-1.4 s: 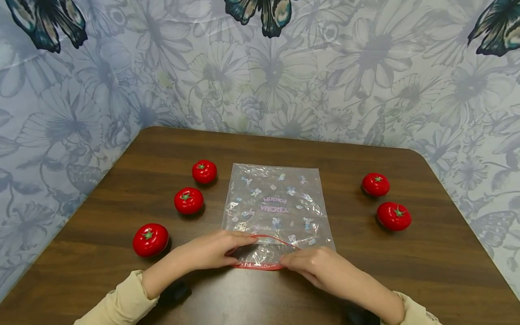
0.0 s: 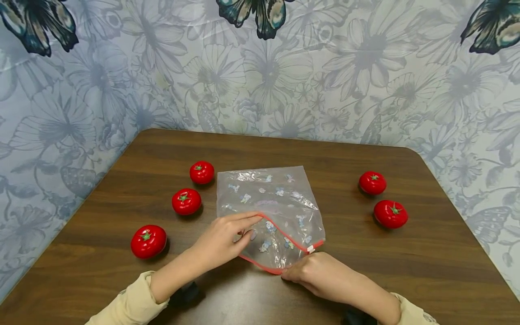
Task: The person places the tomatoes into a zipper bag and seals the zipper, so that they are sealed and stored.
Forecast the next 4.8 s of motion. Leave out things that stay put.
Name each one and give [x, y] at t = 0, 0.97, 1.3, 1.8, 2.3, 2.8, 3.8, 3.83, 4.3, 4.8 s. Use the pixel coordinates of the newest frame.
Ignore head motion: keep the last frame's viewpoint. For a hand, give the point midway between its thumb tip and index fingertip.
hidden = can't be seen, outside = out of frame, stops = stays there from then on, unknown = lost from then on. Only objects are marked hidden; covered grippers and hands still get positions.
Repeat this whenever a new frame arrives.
left hand: [257, 226] [258, 226] [262, 213] stops
right hand: [287, 283] [276, 285] [279, 287] [280, 288] [279, 293] [277, 293] [324, 236] [328, 232] [392, 200] [399, 209]

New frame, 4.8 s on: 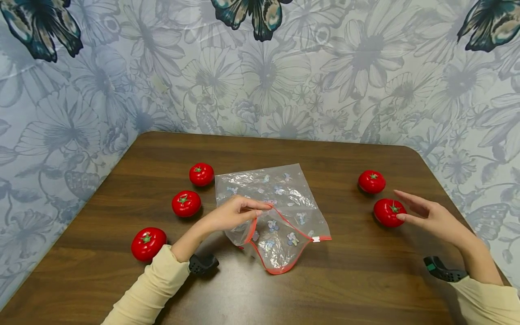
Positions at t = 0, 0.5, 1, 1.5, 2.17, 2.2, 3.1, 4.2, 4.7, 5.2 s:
red tomato: [390, 212] [390, 212] [390, 212] [372, 209] [330, 231] [327, 234] [280, 263] [284, 253] [277, 245] [272, 236]
right hand: [398, 206] [395, 213] [393, 213] [378, 208] [334, 231] [332, 233] [282, 262] [291, 256] [283, 250] [282, 243]

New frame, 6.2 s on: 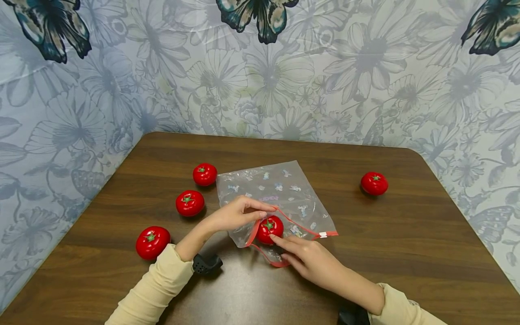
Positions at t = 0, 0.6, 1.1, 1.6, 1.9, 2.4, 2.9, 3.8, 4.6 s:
red tomato: [375, 183] [375, 183] [375, 183] [375, 183] [375, 183] [375, 183] [374, 184] [373, 185] [358, 179]
right hand: [276, 250] [277, 247] [287, 248] [343, 196] [373, 179] [386, 175] [381, 181] [382, 184] [368, 178]

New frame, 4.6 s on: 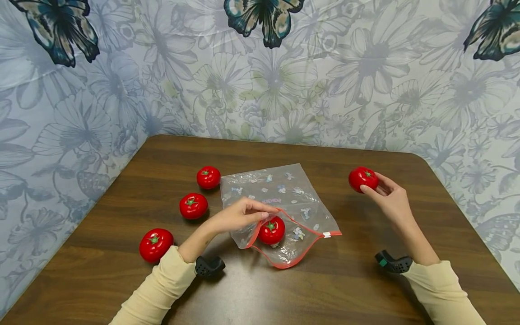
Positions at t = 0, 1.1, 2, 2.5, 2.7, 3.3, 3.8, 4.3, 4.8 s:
red tomato: [271, 230] [271, 230] [271, 230] [271, 230] [271, 230] [270, 224] [266, 218] [262, 212] [258, 209]
red tomato: [363, 180] [310, 217] [286, 250] [284, 254] [285, 254] [285, 249] [281, 241] [278, 235] [275, 231]
right hand: [372, 179] [316, 218] [289, 250] [286, 254] [287, 254] [291, 254] [286, 245] [282, 239] [280, 234]

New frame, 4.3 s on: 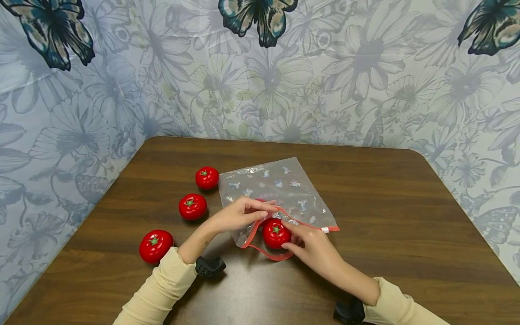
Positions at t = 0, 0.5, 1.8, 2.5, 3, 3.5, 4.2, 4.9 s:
left hand: [272, 215] [272, 215] [269, 210] [268, 211] [269, 210] [262, 206] [198, 203] [155, 237]
right hand: [281, 237] [279, 232] [293, 212] [297, 218] [295, 217] [293, 215] stops

